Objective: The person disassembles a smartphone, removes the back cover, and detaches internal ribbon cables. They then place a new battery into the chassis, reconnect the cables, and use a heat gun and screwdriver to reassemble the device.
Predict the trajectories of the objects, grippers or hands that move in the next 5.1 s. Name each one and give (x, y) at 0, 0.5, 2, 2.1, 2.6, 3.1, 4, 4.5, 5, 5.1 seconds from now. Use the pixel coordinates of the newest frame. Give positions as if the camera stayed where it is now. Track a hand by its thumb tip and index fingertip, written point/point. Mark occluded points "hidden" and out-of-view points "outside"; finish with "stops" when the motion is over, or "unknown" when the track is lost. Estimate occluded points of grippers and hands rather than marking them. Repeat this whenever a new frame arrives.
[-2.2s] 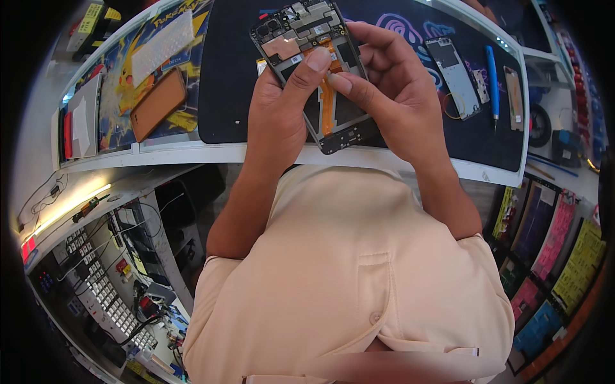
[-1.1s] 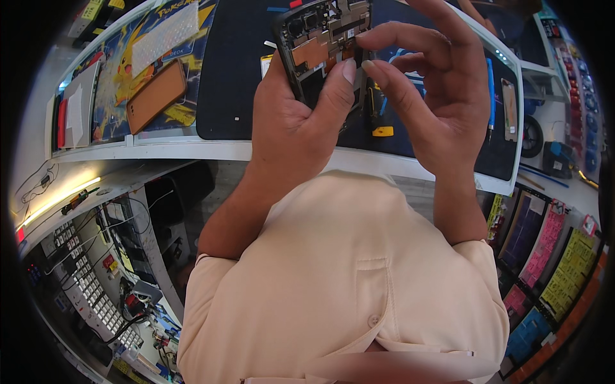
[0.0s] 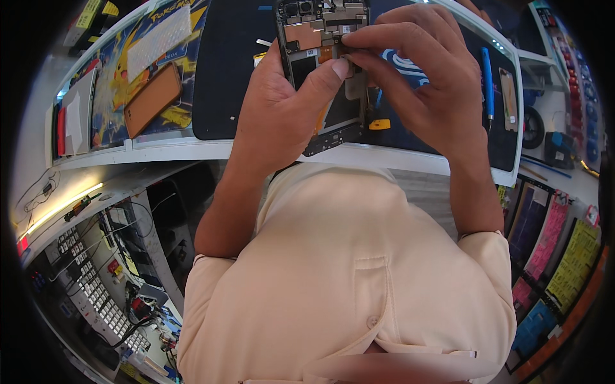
opened smartphone chassis: (327, 69) (331, 66) (335, 76) (336, 74) (336, 68) (341, 68) (341, 67) (350, 68) stops
left hand: (342, 64)/(335, 40) (352, 81)/(342, 53) (353, 71)/(343, 57) (355, 70)/(341, 55) (360, 65)/(363, 45) (367, 63)/(354, 49) (356, 63)/(361, 51) (367, 65)/(367, 58) (375, 62)/(360, 52) (374, 61)/(357, 50)
right hand: (366, 54)/(360, 28) (368, 60)/(376, 47) (361, 54)/(373, 50) (364, 52)/(375, 48) (391, 29)/(384, 23) (380, 50)/(389, 26) (375, 43)/(382, 34) (384, 47)/(394, 42) (387, 46)/(393, 36) (389, 47)/(392, 31)

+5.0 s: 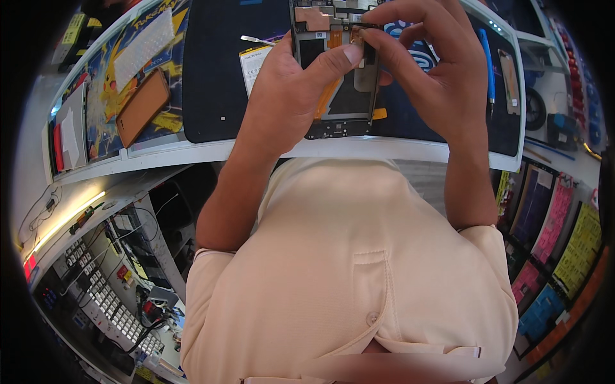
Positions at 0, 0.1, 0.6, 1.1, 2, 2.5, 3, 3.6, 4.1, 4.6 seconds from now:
opened smartphone chassis: (337, 56) (336, 54) (337, 54) (338, 55) (346, 64) (351, 71) (353, 76) (348, 74) (346, 68) (343, 70)
left hand: (364, 50)/(348, 40) (363, 49)/(345, 38) (362, 45)/(349, 32) (359, 45)/(355, 32) (363, 59)/(372, 33) (371, 72)/(373, 42) (390, 78)/(378, 42) (376, 78)/(372, 44) (366, 62)/(365, 43) (364, 59)/(362, 38)
right hand: (376, 32)/(381, 20) (379, 32)/(379, 15) (378, 34)/(368, 11) (378, 35)/(366, 15) (387, 51)/(382, 28) (387, 60)/(385, 40) (397, 57)/(389, 40) (383, 59)/(390, 39) (380, 56)/(386, 37) (386, 60)/(387, 45)

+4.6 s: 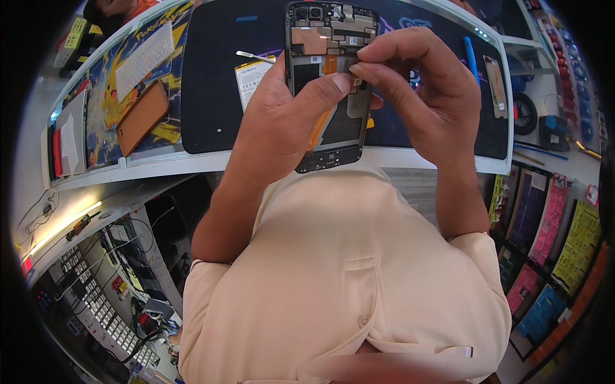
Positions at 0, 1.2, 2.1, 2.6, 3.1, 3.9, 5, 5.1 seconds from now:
opened smartphone chassis: (330, 83) (337, 95) (342, 99) (340, 96) (337, 88) (348, 93) stops
left hand: (348, 72)/(347, 52) (350, 99)/(360, 65) (346, 96)/(366, 66) (338, 88)/(362, 63) (359, 79)/(347, 58) (359, 85)/(370, 71) (369, 98)/(371, 71) (370, 97)/(370, 68)
right hand: (369, 72)/(369, 57) (368, 83)/(379, 65) (379, 85)/(387, 65) (384, 87)/(383, 71) (382, 84)/(380, 67) (382, 92)/(382, 70) (374, 79)/(382, 62) (375, 80)/(382, 63)

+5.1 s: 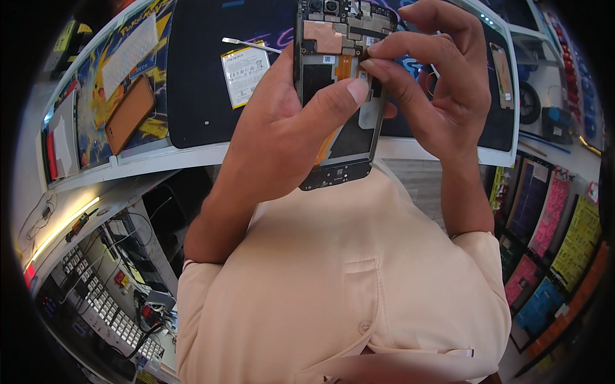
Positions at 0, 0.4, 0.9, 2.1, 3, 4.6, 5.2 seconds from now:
opened smartphone chassis: (342, 85) (341, 81) (337, 85) (291, 50) (283, 45) (297, 34) (295, 35)
left hand: (366, 86)/(367, 52) (364, 85)/(363, 50) (354, 85)/(363, 55) (224, 25)/outside (270, 63)/(307, 4) (277, 21)/outside (263, 19)/outside
right hand: (373, 65)/(381, 46) (373, 61)/(383, 42) (378, 75)/(377, 50) (336, 38)/(357, 10) (309, 41)/(331, 15) (330, 29)/(332, 3) (328, 30)/(330, 2)

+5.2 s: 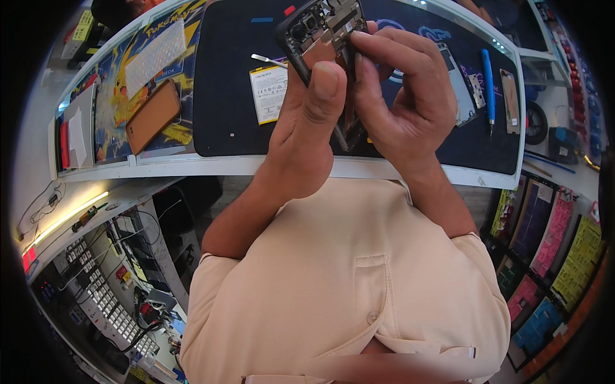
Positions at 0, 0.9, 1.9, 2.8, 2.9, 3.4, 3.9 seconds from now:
opened smartphone chassis: (330, 67) (326, 64) (305, 67) (297, 84) (299, 85) (320, 85) (332, 73)
left hand: (311, 58)/(350, 24) (279, 53)/(344, 22) (239, 42)/(320, 16) (225, 46)/(317, 21) (232, 45)/(311, 24) (270, 39)/(336, 34) (339, 88)/(339, 43)
right hand: (356, 62)/(363, 39) (351, 65)/(349, 41) (356, 55)/(334, 32) (364, 65)/(343, 34) (350, 64)/(331, 33) (350, 46)/outside (355, 38)/outside

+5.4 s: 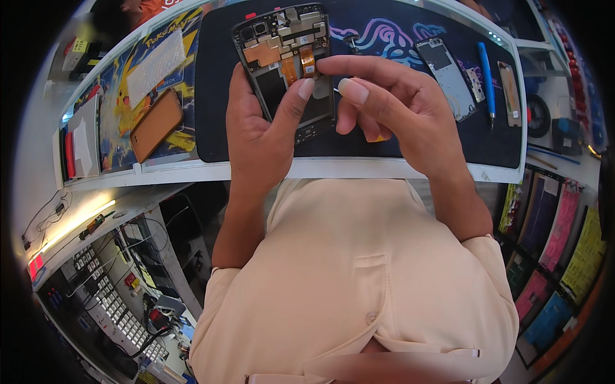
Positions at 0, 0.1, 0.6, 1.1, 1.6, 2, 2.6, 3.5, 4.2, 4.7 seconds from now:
opened smartphone chassis: (288, 75) (280, 74) (194, 104) (234, 81) (253, 79) (258, 76) (264, 74) (283, 73) (286, 73) (294, 71)
metal pry tool: (336, 90) (336, 90) (298, 63) (314, 40) (325, 39) (333, 39) (317, 29) (286, 14) (285, 16) (296, 10)
left hand: (308, 80)/(283, 52) (295, 78)/(272, 51) (201, 101)/(193, 83) (247, 81)/(229, 58) (268, 81)/(254, 53) (271, 78)/(259, 50) (279, 76)/(266, 47) (297, 77)/(284, 50) (297, 69)/(291, 42) (287, 68)/(295, 41)
right hand: (352, 85)/(332, 78) (351, 78)/(339, 67) (313, 68)/(314, 64) (325, 49)/(331, 39) (324, 52)/(331, 39) (335, 49)/(338, 41) (338, 40)/(340, 22) (300, 39)/(306, 16) (299, 44)/(306, 14) (303, 37)/(308, 14)

